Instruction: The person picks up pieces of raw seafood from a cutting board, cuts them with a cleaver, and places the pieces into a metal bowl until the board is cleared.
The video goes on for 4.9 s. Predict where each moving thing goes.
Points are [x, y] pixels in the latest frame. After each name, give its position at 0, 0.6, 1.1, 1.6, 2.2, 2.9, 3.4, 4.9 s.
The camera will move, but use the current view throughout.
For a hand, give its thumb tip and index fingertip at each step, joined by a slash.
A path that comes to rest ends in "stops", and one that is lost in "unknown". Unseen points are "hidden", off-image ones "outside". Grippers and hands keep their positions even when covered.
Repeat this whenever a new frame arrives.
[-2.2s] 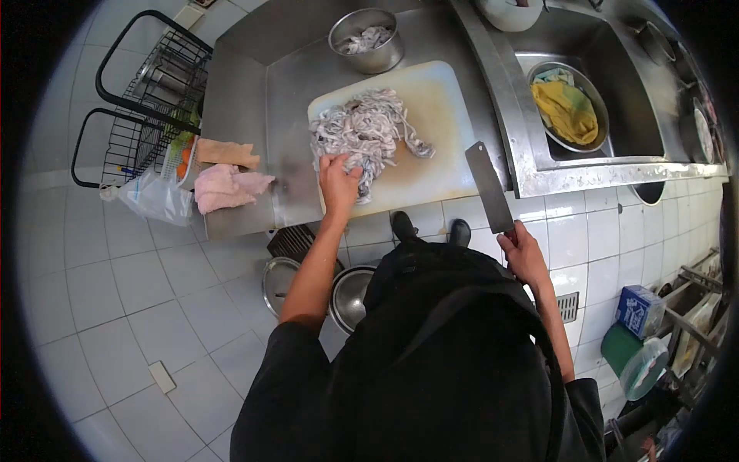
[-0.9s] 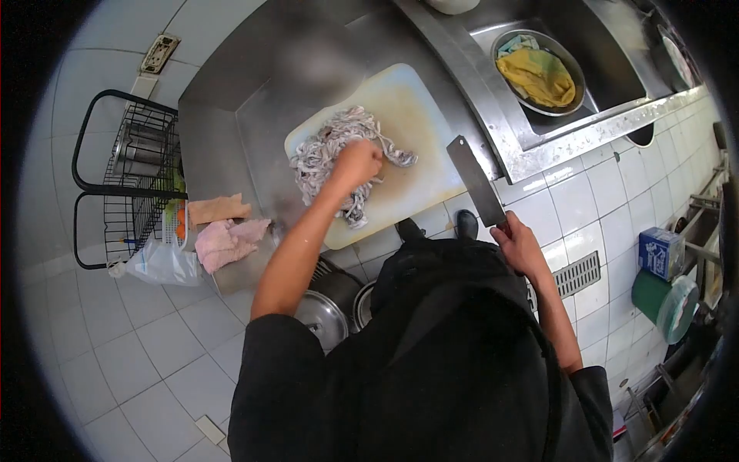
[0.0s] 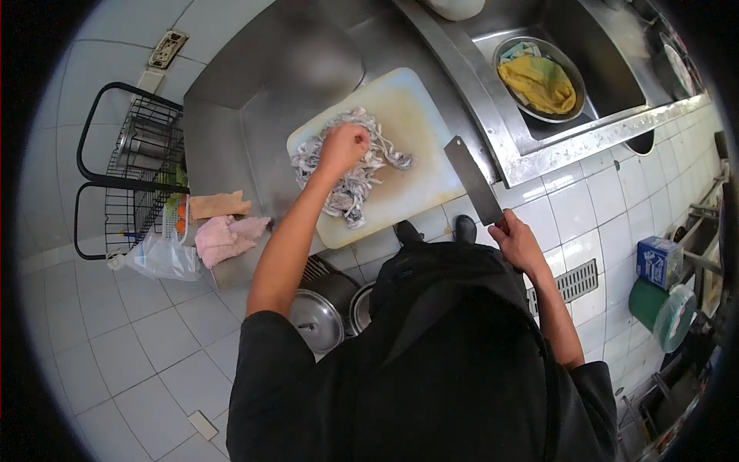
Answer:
steel cleaver with red handle: [475, 182] [474, 183] [474, 183] [474, 183] [475, 183] [478, 187] [478, 189] [449, 173]
grayish squid tentacle piece: [397, 158] [397, 158] [397, 158] [397, 158] [404, 160] [401, 168] [389, 91] [414, 179]
left hand: [365, 146]/[367, 142] [368, 153]/[366, 151] [374, 164]/[375, 159] [355, 148]/[353, 142] [400, 153]/[392, 152] [393, 174]/[392, 165] [388, 95]/[389, 79] [408, 194]/[402, 188]
right hand: [493, 228]/[502, 227] [491, 230]/[501, 227] [491, 231]/[499, 228] [491, 230]/[500, 227] [491, 231]/[501, 227] [494, 232]/[502, 229] [495, 236]/[503, 230] [478, 210]/[487, 206]

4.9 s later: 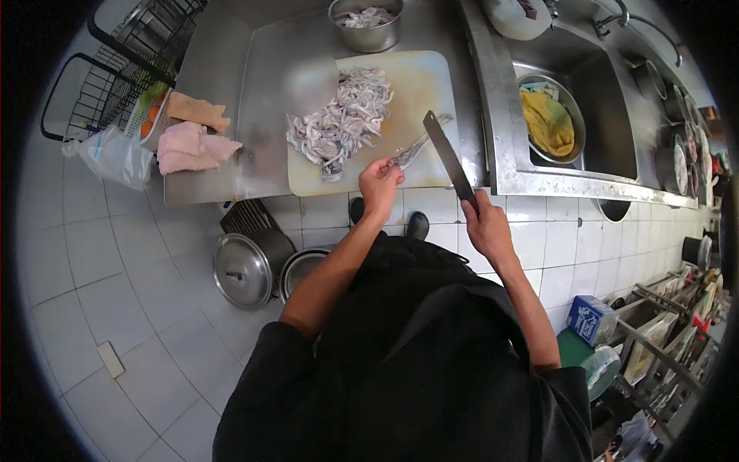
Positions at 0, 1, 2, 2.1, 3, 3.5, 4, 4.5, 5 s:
steel cleaver with red handle: [450, 159] [462, 192] [454, 198] [452, 198] [444, 192] [457, 208] [453, 198] [465, 197] [466, 171]
grayish squid tentacle piece: [409, 154] [417, 159] [417, 157] [415, 156] [414, 155] [418, 155] [416, 152] [424, 157] [415, 127]
left hand: [397, 166]/[392, 158] [416, 173]/[415, 161] [418, 173]/[416, 167] [419, 173]/[417, 167] [420, 175]/[418, 169] [415, 162]/[412, 159] [416, 173]/[413, 167] [423, 164]/[422, 148] [423, 121]/[419, 111]
right hand: [466, 202]/[474, 203] [479, 238]/[486, 236] [474, 245]/[482, 244] [471, 244]/[479, 243] [460, 234]/[469, 231] [479, 252]/[489, 251] [473, 243]/[482, 241] [480, 243]/[486, 252] [469, 210]/[469, 220]

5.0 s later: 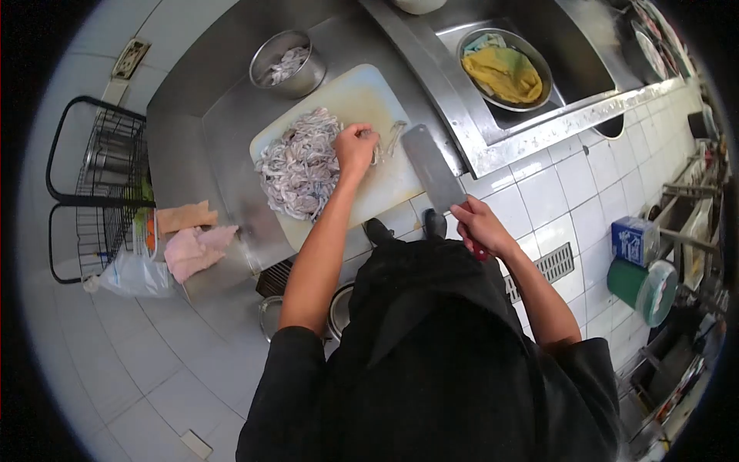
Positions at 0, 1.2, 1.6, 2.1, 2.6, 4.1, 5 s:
steel cleaver with red handle: [435, 171] [425, 166] [431, 172] [438, 176] [443, 186] [436, 174] [427, 183]
pale squid tentacle piece: hidden hidden hidden [306, 85] [387, 82] [381, 147] [383, 152]
left hand: [379, 138]/[372, 130] [322, 95]/[315, 94] [322, 108]/[316, 100] [306, 63]/[305, 54] [367, 82]/[364, 69] [388, 164]/[389, 155] [397, 169]/[392, 165]
right hand: [454, 207]/[458, 216] [441, 206]/[448, 218] [447, 214]/[454, 224] [457, 215]/[462, 223] [466, 223]/[471, 224] [462, 214]/[472, 211] [460, 218]/[470, 215]

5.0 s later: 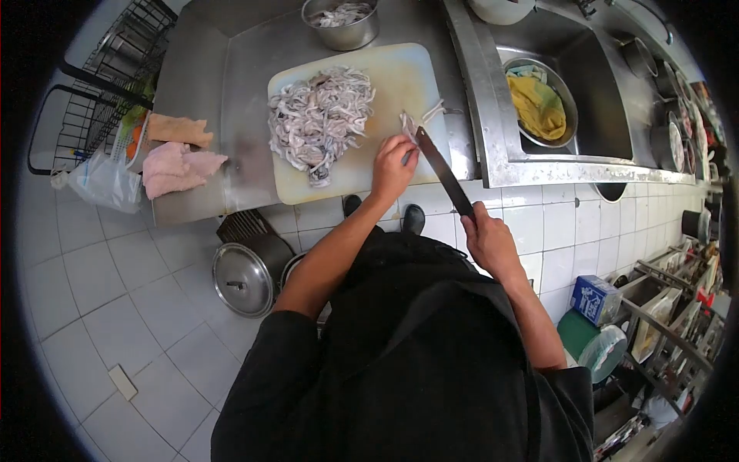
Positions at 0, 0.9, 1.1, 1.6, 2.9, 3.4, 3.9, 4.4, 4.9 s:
steel cleaver with red handle: [446, 174] [443, 172] [432, 160] [466, 208] [444, 150] [438, 161] [441, 162] [444, 170] [450, 188]
pale squid tentacle piece: [409, 131] [409, 130] [408, 132] [416, 130] [369, 24] hidden hidden hidden hidden
left hand: [416, 152]/[413, 146] [415, 151]/[413, 147] [414, 153]/[411, 149] [424, 149]/[423, 138] [370, 20]/[372, 16] [351, 61]/[352, 59] [346, 93]/[343, 92] [352, 63]/[348, 62] [410, 76]/[408, 73]
right hand: [466, 218]/[476, 219] [459, 217]/[469, 217] [449, 208]/[460, 207] [482, 249]/[489, 251] [451, 198]/[457, 212] [440, 206]/[446, 218] [444, 208]/[450, 217] [451, 216]/[456, 220] [459, 231]/[464, 234]

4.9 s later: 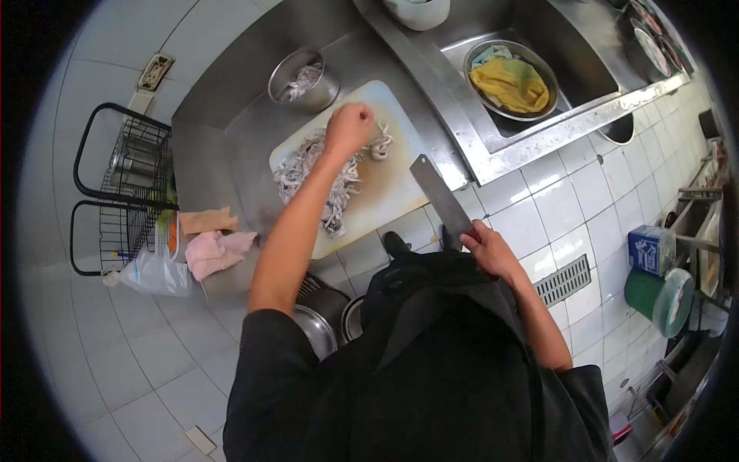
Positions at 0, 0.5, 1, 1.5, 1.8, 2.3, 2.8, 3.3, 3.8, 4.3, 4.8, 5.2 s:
steel cleaver with red handle: [443, 201] [445, 204] [450, 209] [454, 212] [453, 210] [454, 211] [414, 162] [409, 165] [428, 184] [441, 195] [411, 171] [418, 174]
squid piece with long tentacle: [380, 141] [383, 142] [387, 142] [367, 100] [378, 50] [391, 173] [384, 178] [379, 169] [363, 161] [389, 172] [382, 184] [361, 196]
left hand: [369, 116]/[368, 114] [375, 147]/[369, 148] [388, 154]/[383, 148] [363, 97]/[367, 88] [367, 50]/[371, 40] [388, 182]/[388, 179] [378, 184]/[379, 182] [371, 173]/[369, 169] [354, 165]/[350, 156] [395, 197]/[396, 185] [378, 205]/[380, 195] [354, 201]/[354, 191]
right hand: [463, 237]/[471, 238] [466, 241]/[474, 242] [471, 246]/[479, 246] [472, 248]/[478, 248] [473, 248]/[479, 247] [478, 248]/[487, 245] [445, 200]/[454, 197] [441, 200]/[450, 196] [460, 217]/[469, 212] [470, 231]/[479, 226] [445, 199]/[454, 194] [449, 203]/[460, 196]

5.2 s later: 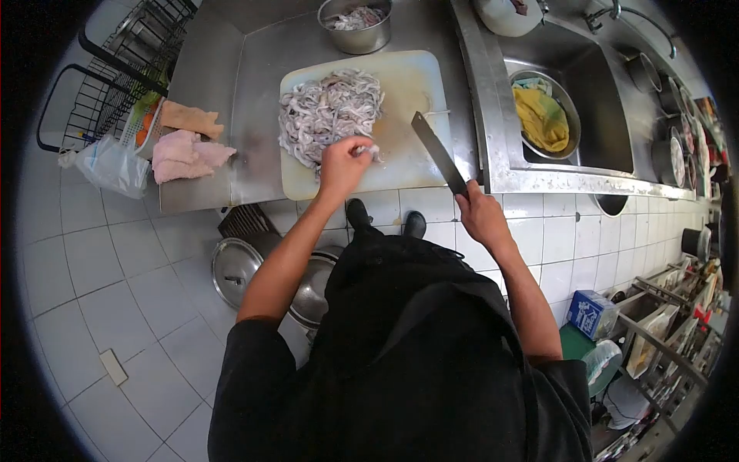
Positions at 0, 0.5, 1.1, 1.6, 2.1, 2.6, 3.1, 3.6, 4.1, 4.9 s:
steel cleaver with red handle: [440, 156] [458, 183] [441, 189] [426, 177] [465, 202] [460, 163] [436, 134] [447, 146] [448, 150] [455, 163]
squid piece with long tentacle: [374, 152] [413, 146] [411, 143] [412, 143] [418, 152] [410, 110] [410, 99] outside hidden hidden
left hand: [365, 154]/[368, 145] [407, 175]/[411, 161] [409, 170]/[407, 162] [408, 169]/[406, 161] [422, 166]/[420, 147] [413, 112]/[413, 106] [417, 102]/[420, 93] outside [313, 52]/[315, 48] [331, 107]/[330, 101]
right hand: [459, 196]/[470, 194] [474, 227]/[483, 229] [460, 232]/[470, 232] [446, 224]/[456, 223] [477, 250]/[485, 255] [466, 198]/[465, 210] [441, 172]/[444, 183] [451, 185]/[453, 198] [452, 192]/[452, 198] [462, 205]/[463, 211]

